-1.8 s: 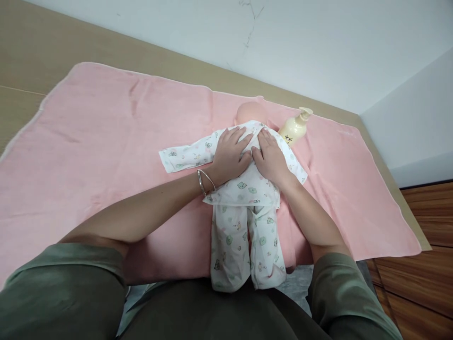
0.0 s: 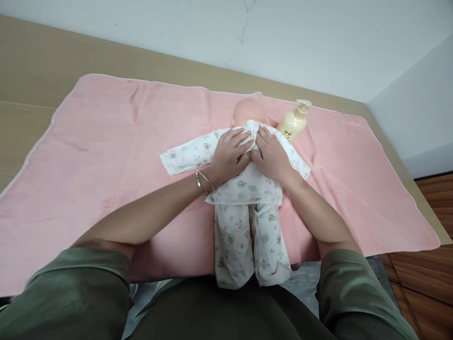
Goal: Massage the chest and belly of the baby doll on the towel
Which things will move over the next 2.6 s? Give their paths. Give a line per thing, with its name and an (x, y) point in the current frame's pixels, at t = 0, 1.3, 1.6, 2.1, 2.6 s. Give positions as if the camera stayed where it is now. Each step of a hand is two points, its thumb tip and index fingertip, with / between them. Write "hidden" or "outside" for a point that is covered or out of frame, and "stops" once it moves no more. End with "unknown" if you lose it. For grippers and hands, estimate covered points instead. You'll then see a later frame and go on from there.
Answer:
left hand: (247, 153)/(257, 145) (244, 147)/(251, 146) (243, 148)/(251, 145) (243, 149)/(250, 139) (241, 147)/(245, 134)

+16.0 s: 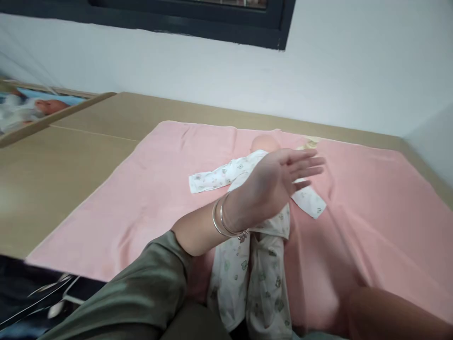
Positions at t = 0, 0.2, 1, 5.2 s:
left hand: (304, 153)/(318, 150) (290, 133)/(298, 137) (271, 130)/(284, 132) unknown

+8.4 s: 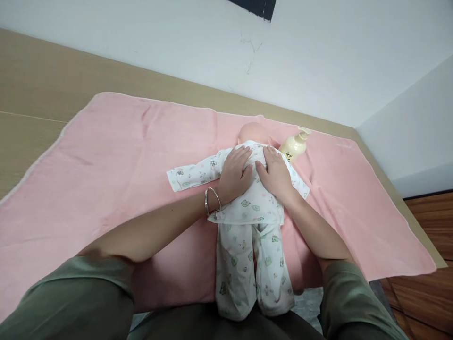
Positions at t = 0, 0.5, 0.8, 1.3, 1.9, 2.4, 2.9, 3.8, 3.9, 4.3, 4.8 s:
left hand: (249, 165)/(254, 152) (248, 161)/(252, 148) (247, 160)/(250, 148) (249, 159)/(246, 154) (253, 158)/(249, 162) (252, 157)/(244, 161) (252, 156)/(249, 153) (251, 161)/(250, 156) (253, 163)/(252, 155) (252, 162)/(252, 154) (251, 162)/(251, 150)
right hand: (257, 164)/(258, 149) (258, 163)/(254, 150) (254, 160)/(260, 146) (257, 162)/(261, 163) (258, 160)/(260, 165) (257, 163)/(259, 168) (257, 163)/(257, 163) (257, 167)/(258, 158) (258, 164)/(257, 155) (259, 167)/(258, 158) (258, 167)/(258, 160)

